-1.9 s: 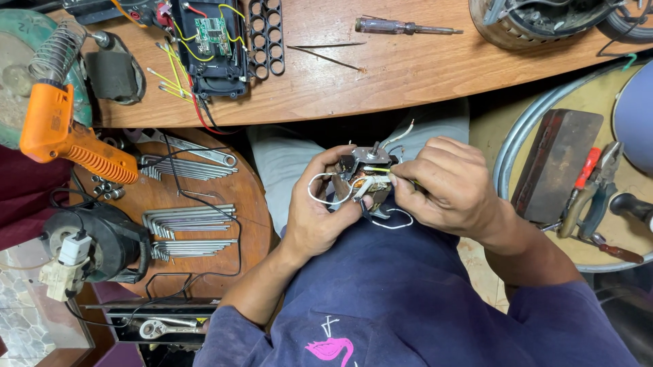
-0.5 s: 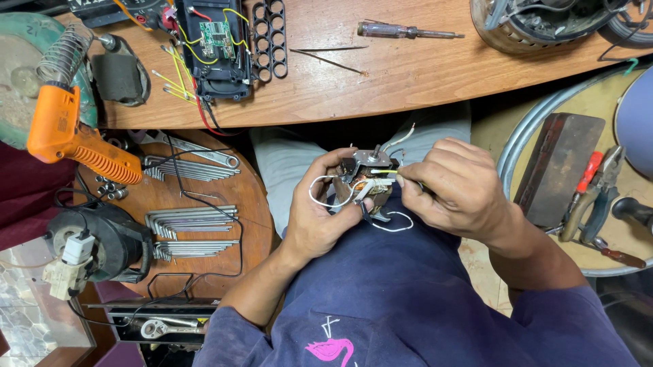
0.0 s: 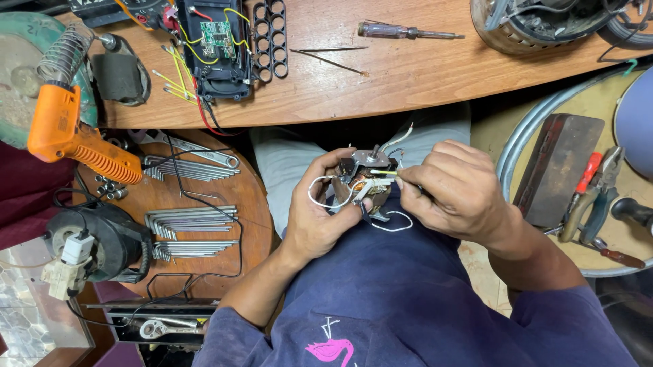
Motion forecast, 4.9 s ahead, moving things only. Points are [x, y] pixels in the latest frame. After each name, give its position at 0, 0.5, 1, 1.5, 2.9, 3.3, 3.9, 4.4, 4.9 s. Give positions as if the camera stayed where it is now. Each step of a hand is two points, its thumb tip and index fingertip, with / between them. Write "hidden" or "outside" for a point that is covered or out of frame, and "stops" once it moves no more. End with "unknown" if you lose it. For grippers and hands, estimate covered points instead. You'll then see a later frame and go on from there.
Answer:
left hand: [372, 202]/[352, 144] [371, 201]/[351, 144] [371, 201]/[351, 143] [371, 200]/[351, 143] [358, 202]/[357, 151] [354, 198]/[353, 150] [352, 201]/[352, 150] [359, 206]/[358, 152] [361, 208]/[354, 152]

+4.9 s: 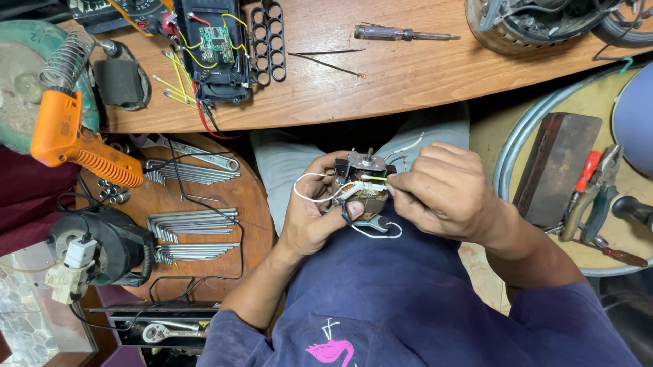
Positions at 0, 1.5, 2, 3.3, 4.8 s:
yellow cotton swab: [383, 179] [380, 137] [399, 132] [379, 173] [384, 171]
right hand: [389, 180]/[392, 187] [371, 156]/[372, 157] [406, 146]/[394, 133] [391, 173]/[387, 177] [395, 172]/[390, 176]

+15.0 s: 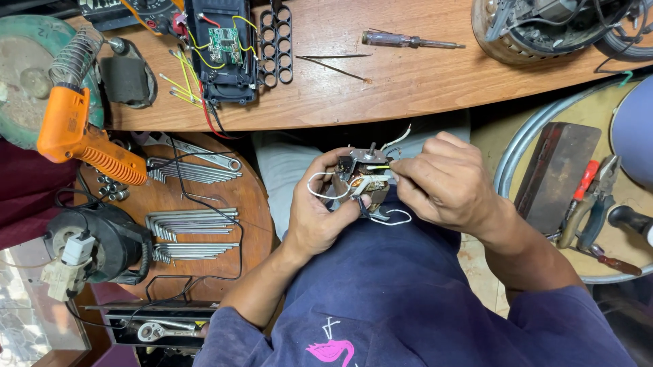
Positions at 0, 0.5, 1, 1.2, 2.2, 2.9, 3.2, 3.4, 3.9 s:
yellow cotton swab: [388, 167] [389, 167] [385, 170] [387, 170] [386, 169] [409, 124] [396, 132] [389, 126] [379, 124]
right hand: [395, 167]/[395, 174] [395, 167]/[397, 174] [392, 167]/[393, 175] [394, 171]/[393, 176] [394, 171]/[395, 177] [420, 133]/[403, 131] [381, 148]/[371, 142] [372, 144]/[368, 143] [359, 143]/[357, 143]

